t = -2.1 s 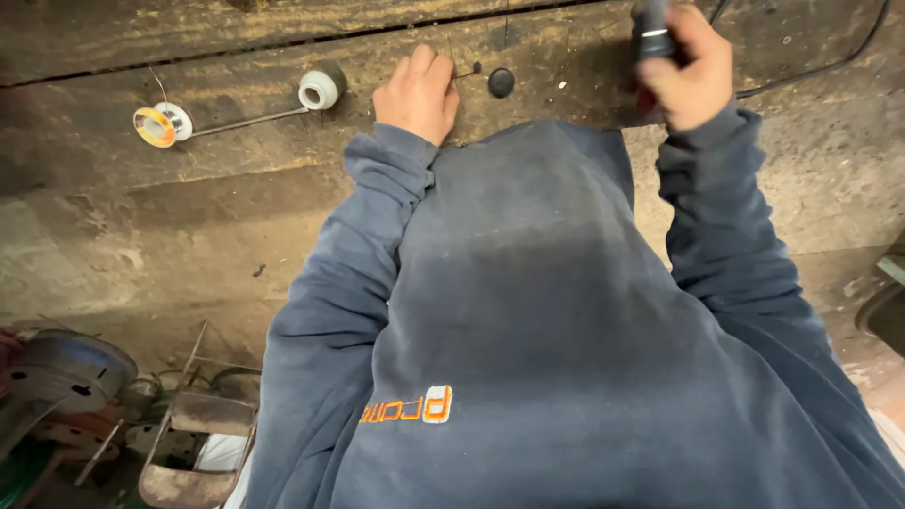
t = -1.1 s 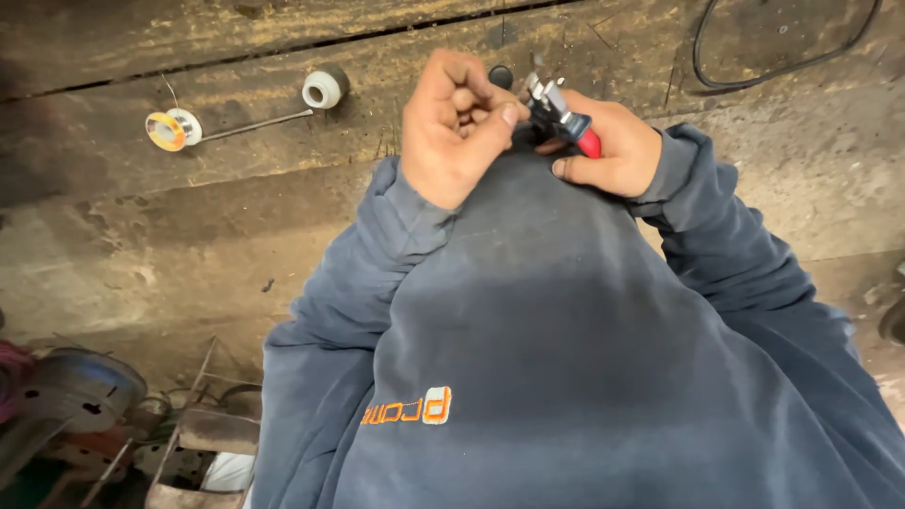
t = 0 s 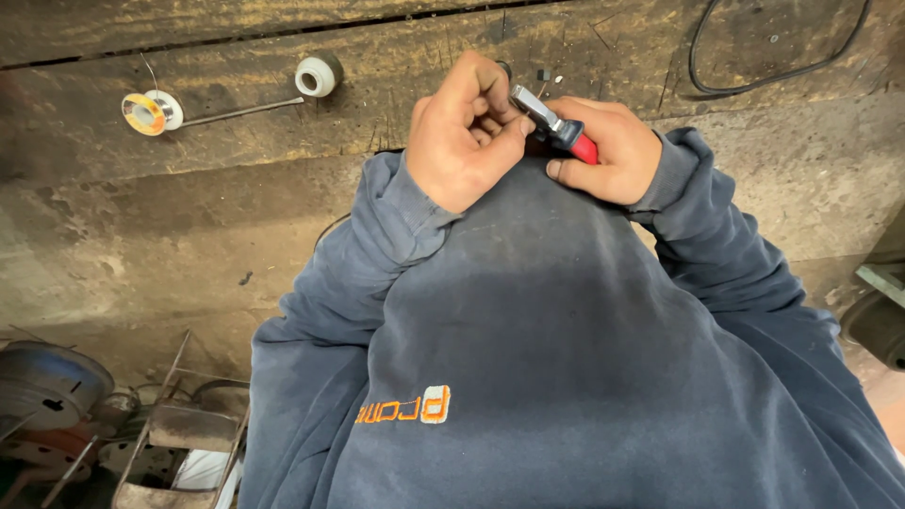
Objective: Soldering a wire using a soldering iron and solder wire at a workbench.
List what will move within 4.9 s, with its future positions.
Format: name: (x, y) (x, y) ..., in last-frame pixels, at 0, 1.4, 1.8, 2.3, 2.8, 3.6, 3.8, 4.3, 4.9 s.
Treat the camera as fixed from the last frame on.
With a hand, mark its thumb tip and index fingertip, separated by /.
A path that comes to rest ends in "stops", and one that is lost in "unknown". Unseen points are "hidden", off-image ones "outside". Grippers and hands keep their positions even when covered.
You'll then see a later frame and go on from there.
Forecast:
short thin wire: hidden hidden hidden hidden hidden (527, 110) (528, 108) (529, 101) (531, 92)
left hand: (524, 121)/(497, 104) (516, 109)/(502, 78) (541, 103)/(539, 109) (536, 98)/(537, 107) (520, 103)/(530, 87) (523, 113)/(523, 111) (523, 115)/(523, 112) (522, 116)/(524, 110) (518, 104)/(515, 96)
right hand: (552, 171)/(535, 117) (561, 154)/(550, 119) (569, 142)/(569, 117) (564, 137)/(569, 118) (569, 142)/(572, 118) (567, 155)/(545, 110) (566, 155)/(545, 110) (567, 156)/(546, 107) (577, 153)/(568, 107)

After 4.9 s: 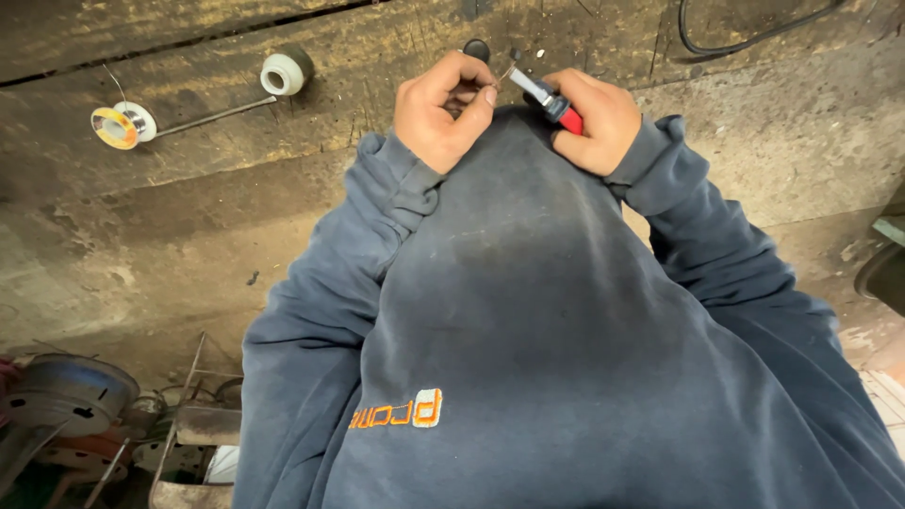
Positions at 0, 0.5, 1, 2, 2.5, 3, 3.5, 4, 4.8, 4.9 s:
red and black handled pliers: (554, 106) (546, 105) (543, 103) (537, 101) (534, 101) (533, 99) (534, 96) (558, 97) stops
short thin wire: (502, 78) (494, 82) (492, 79) (497, 86) (497, 85) (496, 84) (499, 82) (528, 78) hidden hidden
left hand: (490, 92)/(486, 84) (485, 88)/(483, 82) (483, 88)/(481, 85) (488, 94)/(486, 91) (490, 93)/(485, 90) (490, 92)/(486, 88) (494, 89)/(487, 87) (521, 84)/(517, 76) (526, 92)/(550, 41) (524, 91)/(547, 39)
right hand: (559, 135)/(545, 87) (554, 130)/(538, 88) (551, 126)/(537, 85) (539, 141)/(518, 85) (535, 140)/(519, 93) (534, 139)/(521, 91) (533, 130)/(517, 96) (559, 125)/(542, 98) stops

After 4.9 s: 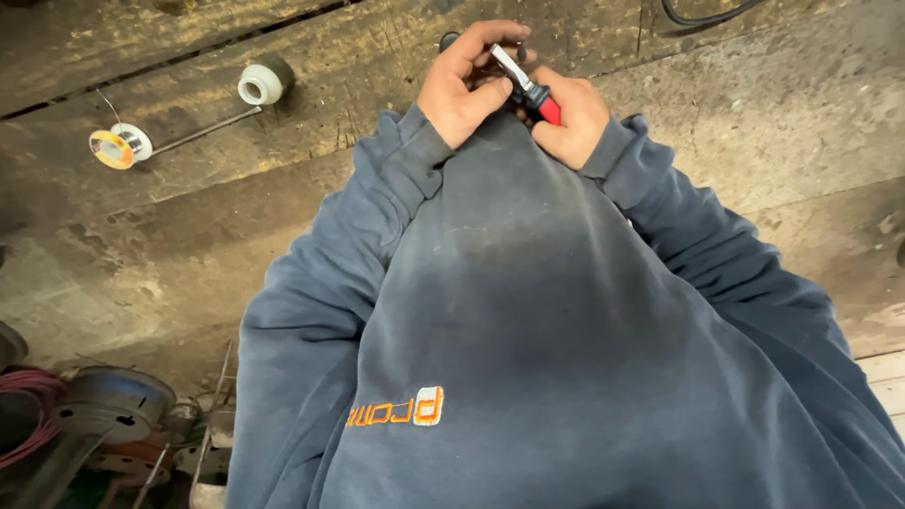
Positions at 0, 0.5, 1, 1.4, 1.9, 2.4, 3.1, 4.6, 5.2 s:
red and black handled pliers: (536, 95) (533, 94) (539, 92) (534, 90) (534, 93) (533, 95) (531, 95) (567, 21) hidden
short thin wire: hidden hidden hidden hidden hidden hidden hidden (478, 85) (454, 73)
left hand: (504, 86)/(522, 33) (502, 81)/(511, 34) (505, 83)/(499, 77) (501, 82)/(500, 75) (500, 83)/(498, 75) (497, 83)/(498, 79) (496, 85)/(495, 80) (471, 92)/(473, 81) (449, 80)/(450, 71)
right hand: (541, 121)/(522, 87) (528, 118)/(528, 99) (538, 117)/(529, 97) (535, 113)/(530, 94) (540, 127)/(518, 97) (538, 129)/(514, 101) (533, 129)/(508, 80) (579, 59)/(578, 11) unknown

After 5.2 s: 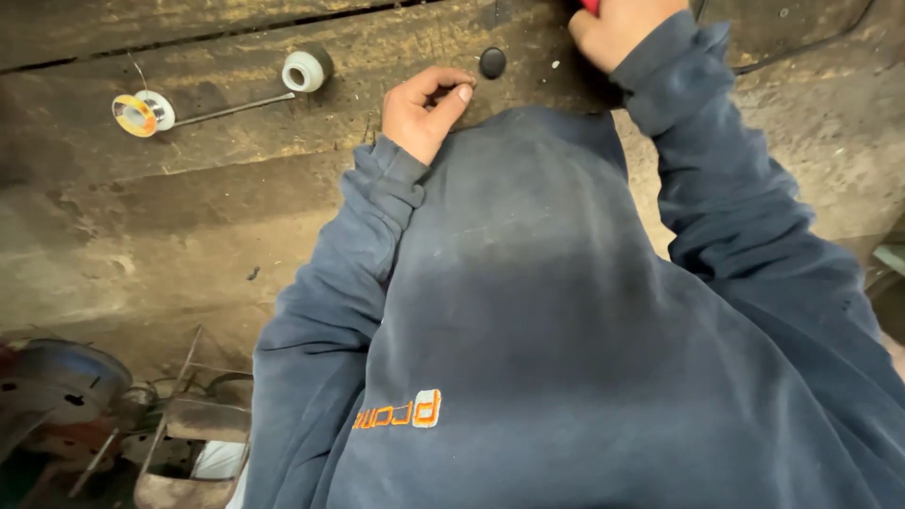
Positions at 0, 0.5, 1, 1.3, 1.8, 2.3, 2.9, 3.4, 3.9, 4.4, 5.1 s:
short thin wire: (472, 85) (467, 86) (497, 98) (502, 130) (490, 137) (494, 139) (501, 147) (505, 144) (510, 145) (520, 155) (521, 156)
left hand: (466, 92)/(469, 83) (461, 92)/(463, 81) (482, 104)/(486, 86) (492, 133)/(499, 120) (482, 141)/(497, 124) (484, 142)/(488, 133) (486, 149)/(498, 144) (487, 148)/(497, 144) (498, 149)/(501, 142) (503, 161)/(504, 156) (506, 163)/(503, 160)

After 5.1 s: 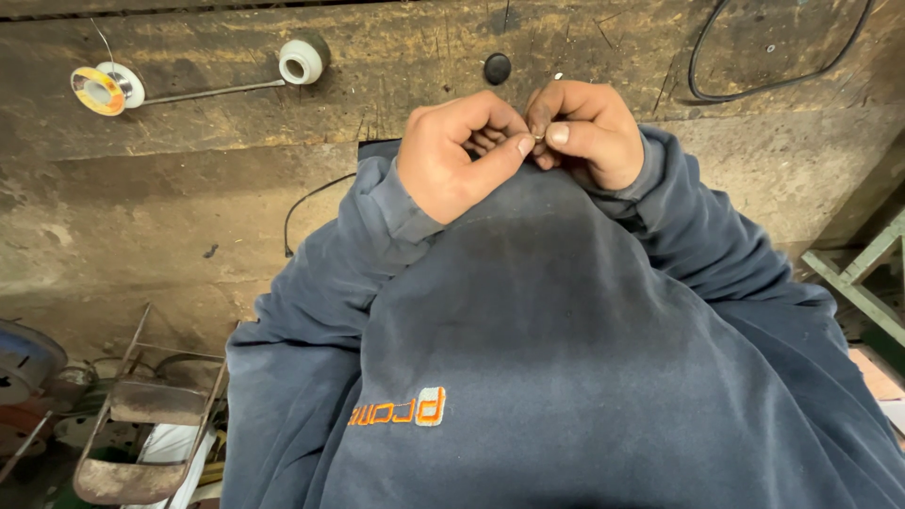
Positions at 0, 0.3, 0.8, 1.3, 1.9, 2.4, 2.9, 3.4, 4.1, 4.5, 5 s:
short thin wire: (537, 137) (536, 134) (538, 138) (534, 135) (524, 124) (530, 131) (515, 120) (456, 57) (447, 54) (447, 54) (454, 51)
left hand: (525, 141)/(521, 139) (523, 140)/(517, 133) (525, 144)/(519, 138) (518, 139)/(517, 133) (519, 136)/(509, 126) (520, 141)/(513, 134) (510, 129)/(506, 118) (451, 61)/(443, 58) (444, 52)/(429, 54) (427, 93)/(404, 106) (450, 62)/(449, 45)
right hand: (557, 130)/(543, 138) (549, 145)/(543, 128) (552, 130)/(542, 133) (558, 124)/(541, 131) (536, 122)/(547, 113) (545, 131)/(542, 118) (531, 121)/(541, 118) (528, 113)/(532, 100) (528, 111)/(534, 103) (525, 112)/(529, 103) (520, 117)/(526, 106)

